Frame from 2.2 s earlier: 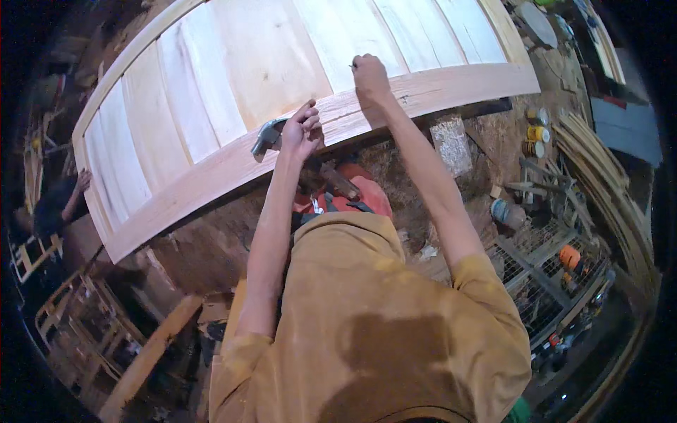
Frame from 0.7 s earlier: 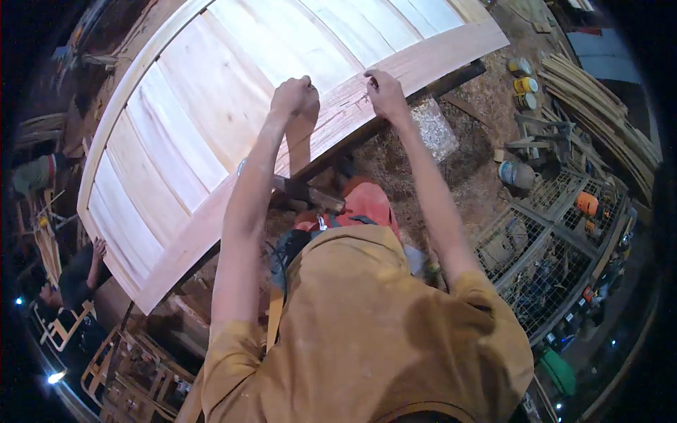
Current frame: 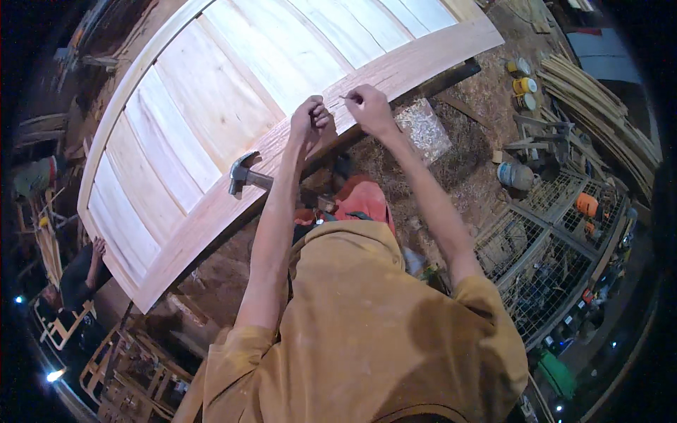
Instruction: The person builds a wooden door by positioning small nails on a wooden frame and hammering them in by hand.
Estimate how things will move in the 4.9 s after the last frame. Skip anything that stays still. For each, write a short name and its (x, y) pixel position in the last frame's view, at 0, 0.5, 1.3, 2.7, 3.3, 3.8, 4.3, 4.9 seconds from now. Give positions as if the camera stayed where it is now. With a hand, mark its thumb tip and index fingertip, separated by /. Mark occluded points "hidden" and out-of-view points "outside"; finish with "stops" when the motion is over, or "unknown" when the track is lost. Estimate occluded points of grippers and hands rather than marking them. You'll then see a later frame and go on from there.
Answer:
claw hammer with dark handle: (267, 183) (267, 183) (267, 183) (267, 183) (267, 183) (266, 171) (288, 188) (183, 267)
bunch of small nails: (316, 116) (329, 130) (309, 146) hidden hidden hidden hidden hidden
small nail: hidden hidden hidden (206, 226) (193, 243) (169, 236) stops
left hand: (317, 98)/(319, 97) (330, 113)/(337, 115) (302, 116)/(304, 136) (190, 229)/(195, 230) (191, 247)/(192, 241) (166, 236)/(167, 233) stops
right hand: (347, 98)/(351, 97) (334, 120)/(338, 119) (350, 103)/(355, 100) (206, 227)/(206, 223) (190, 250)/(193, 239) (271, 165)/(273, 145) (292, 190)/(298, 186) (199, 264)/(201, 252)

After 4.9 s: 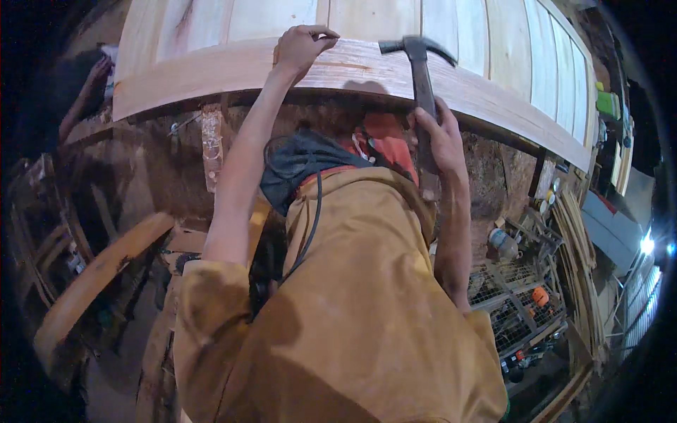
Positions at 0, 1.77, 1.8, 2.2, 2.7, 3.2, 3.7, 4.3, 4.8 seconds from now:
claw hammer with dark handle: (423, 93) (372, 62) (362, 66) (364, 56) (358, 72) (338, 42) stops
bunch of small nails: hidden hidden hidden hidden (278, 49) (299, 74) (318, 78) hidden hidden
left hand: (338, 39)/(335, 34) (294, 22)/(287, 16) (294, 21)/(288, 15) (276, 11)/(275, 12) (256, 28)/(277, 18) (288, 48)/(310, 36) (315, 53)/(325, 47) (355, 69)/(356, 67) (358, 66)/(354, 65)
right hand: (414, 109)/(415, 100) (363, 83)/(378, 65) (360, 85)/(373, 69) (360, 77)/(373, 63) (376, 90)/(372, 66) (313, 77)/(317, 65) (333, 79)/(340, 67) (368, 74)/(371, 71) (370, 64)/(373, 56)

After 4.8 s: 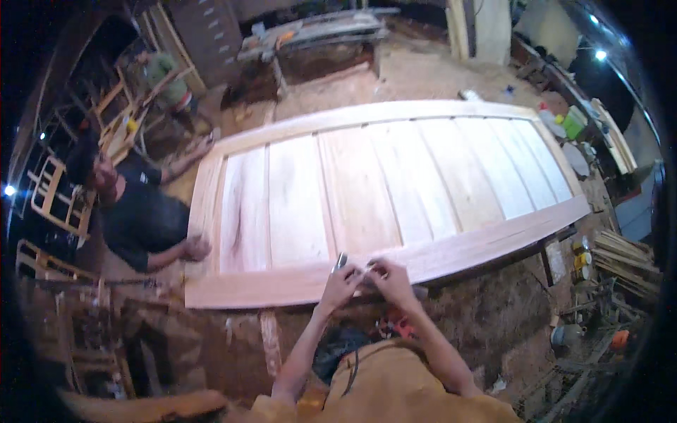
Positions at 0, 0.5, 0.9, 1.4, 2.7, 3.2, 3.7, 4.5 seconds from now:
claw hammer with dark handle: (343, 262) (343, 262) (366, 281) (428, 269) (436, 268) (427, 256) (413, 259) (410, 257)
small nail: hidden hidden hidden (363, 246) (394, 246) (394, 246) (392, 245) hidden
left hand: (363, 274)/(361, 273) (358, 264)/(362, 264) (342, 241)/(346, 244) (360, 241)/(362, 240) (395, 246)/(395, 244) (393, 246)/(393, 244) (392, 247)/(391, 244) (315, 238)/(316, 236)
right hand: (369, 271)/(371, 263) (363, 261)/(364, 259) (375, 291)/(376, 273) (432, 282)/(439, 269) (439, 276)/(447, 264) (430, 269)/(435, 268) (416, 275)/(422, 273) (414, 272)/(419, 269)

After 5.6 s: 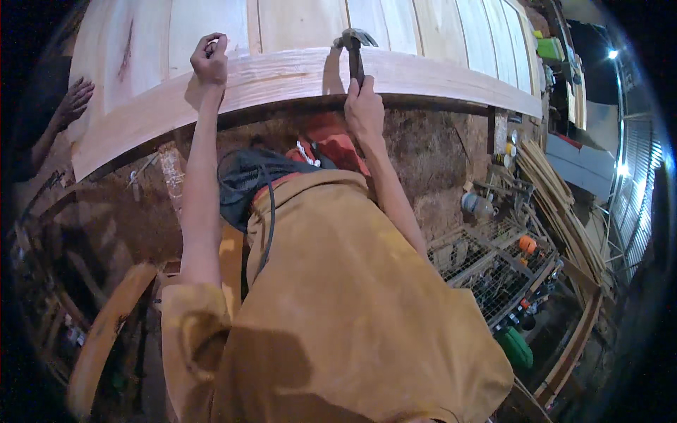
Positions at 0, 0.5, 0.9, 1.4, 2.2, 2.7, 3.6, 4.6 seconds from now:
claw hammer with dark handle: (355, 63) (359, 71) (359, 76) (359, 76) (359, 76) (359, 76) (359, 76) (269, 71)
bunch of small nails: hidden (213, 74) (216, 74) hidden hidden hidden (141, 110) (141, 110)
small nail: hidden hidden hidden hidden (179, 74) (159, 85) (158, 100) (180, 80)
left hand: (223, 32)/(225, 32) (197, 54)/(223, 42) (206, 78)/(228, 61) (200, 84)/(210, 77) (174, 81)/(175, 75) (155, 81)/(161, 80) (156, 102)/(156, 95) (175, 81)/(175, 74)
right hand: (354, 78)/(362, 83) (361, 78)/(375, 71) (232, 104)/(228, 88) (212, 85)/(213, 77) (317, 62)/(319, 61) (290, 68)/(295, 65) (311, 75)/(315, 72) (267, 96)/(282, 88)

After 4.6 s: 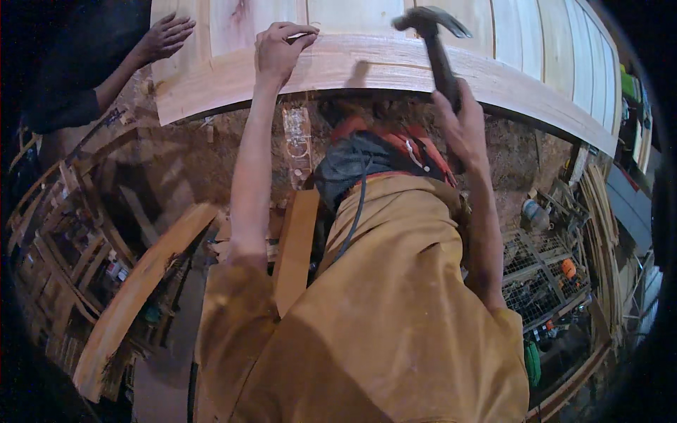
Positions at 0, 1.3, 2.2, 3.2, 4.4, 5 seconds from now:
claw hammer with dark handle: (440, 66) (351, 55) (444, 67) (462, 86) (468, 130) (460, 85)
small nail: hidden hidden hidden (390, 33) hidden (403, 40)
left hand: (311, 34)/(311, 26) (278, 28)/(270, 15) (287, 42)/(281, 44) (385, 34)/(385, 28) (388, 76)/(395, 74) (398, 42)/(399, 36)
right hand: (435, 90)/(444, 84) (356, 78)/(369, 70) (439, 86)/(444, 90) (455, 106)/(454, 110) (455, 147)/(458, 135) (452, 108)/(455, 105)

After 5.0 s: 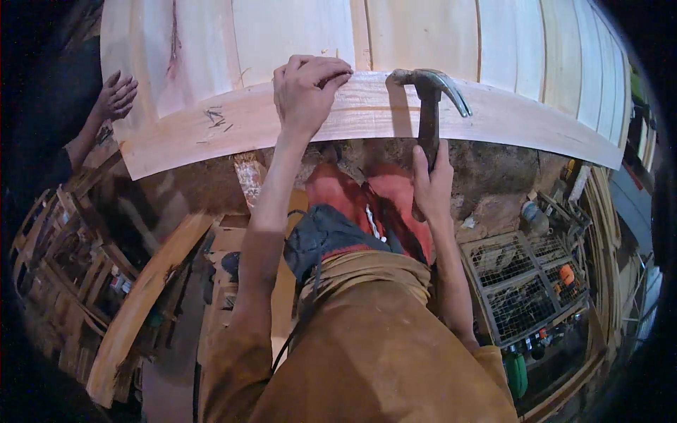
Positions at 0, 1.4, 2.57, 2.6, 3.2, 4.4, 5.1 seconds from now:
claw hammer with dark handle: (428, 118) (407, 125) (404, 113) (405, 113) (404, 111) (182, 116) (163, 129)
left hand: (346, 74)/(347, 66) (299, 65)/(295, 49) (219, 90)/(216, 81) (206, 98)/(203, 90) (221, 91)/(222, 84) (171, 108)/(167, 104) (144, 129)/(142, 126)
right hand: (416, 148)/(423, 140) (387, 164)/(409, 140) (398, 140)/(412, 129) (398, 140)/(411, 132) (394, 135)/(410, 129) (202, 143)/(205, 116) (179, 145)/(183, 126)

